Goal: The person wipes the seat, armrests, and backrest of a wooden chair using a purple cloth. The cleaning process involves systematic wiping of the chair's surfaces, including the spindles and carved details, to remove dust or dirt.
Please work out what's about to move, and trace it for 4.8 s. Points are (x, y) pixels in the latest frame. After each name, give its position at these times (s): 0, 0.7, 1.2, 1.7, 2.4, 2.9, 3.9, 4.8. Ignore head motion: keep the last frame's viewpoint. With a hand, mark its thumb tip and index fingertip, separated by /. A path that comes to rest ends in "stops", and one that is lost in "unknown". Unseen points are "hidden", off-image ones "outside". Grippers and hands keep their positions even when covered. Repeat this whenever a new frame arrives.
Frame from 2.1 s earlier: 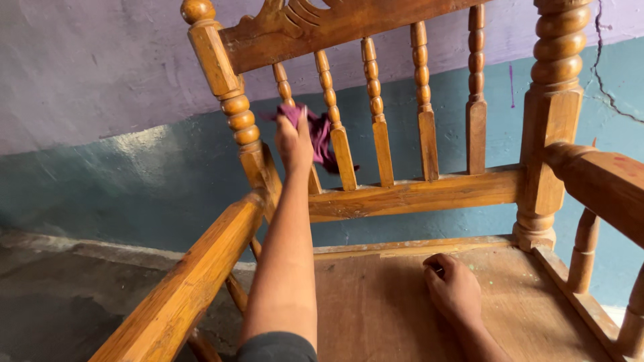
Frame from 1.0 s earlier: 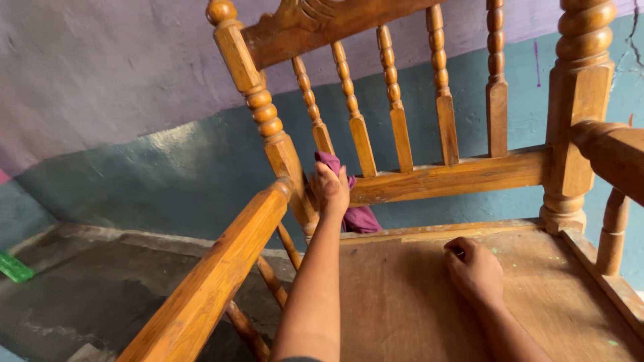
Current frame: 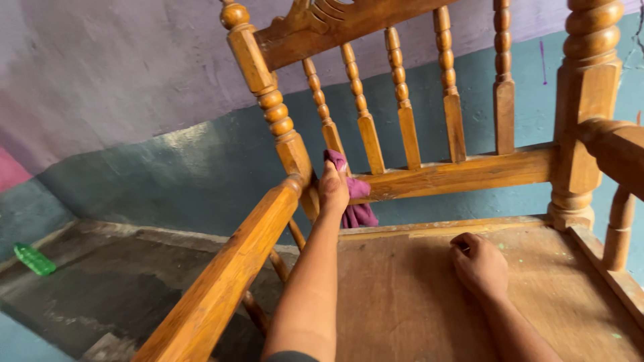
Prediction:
purple cloth: (351, 194) (355, 271) (363, 291) (369, 243) (359, 98) (356, 51) (382, 128) (336, 65)
left hand: (340, 168)/(332, 168) (337, 233)/(337, 229) (350, 275)/(361, 260) (337, 214)/(341, 221) (376, 110)/(351, 89) (359, 77)/(370, 34) (404, 155)/(393, 148) (371, 95)/(362, 59)

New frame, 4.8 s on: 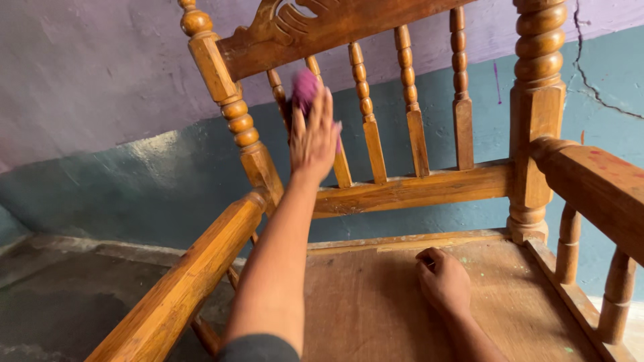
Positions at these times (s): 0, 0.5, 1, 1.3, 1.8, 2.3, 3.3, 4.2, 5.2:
purple cloth: (304, 93) (355, 159) (318, 118) (332, 155) (336, 159) (323, 93) (298, 185) (327, 186) (313, 160)
left hand: (338, 120)/(328, 88) (352, 152)/(341, 154) (353, 136)/(335, 111) (381, 173)/(349, 147) (379, 174)/(359, 146) (358, 117)/(342, 81) (284, 163)/(272, 142) (326, 196)/(324, 185) (305, 158)/(301, 153)

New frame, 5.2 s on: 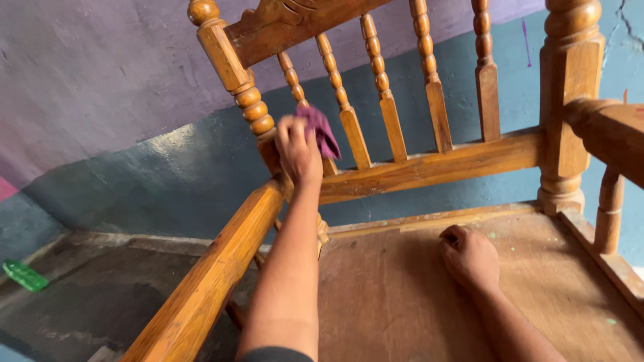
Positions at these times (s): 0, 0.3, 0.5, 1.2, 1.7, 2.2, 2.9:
purple cloth: (320, 131) (322, 94) (336, 152) (341, 167) (322, 127) (317, 90) (301, 83)
left hand: (312, 130)/(307, 125) (318, 99)/(316, 87) (338, 152)/(323, 142) (340, 170)/(335, 164) (316, 128)/(311, 139) (307, 84)/(301, 82) (287, 65)/(280, 73)

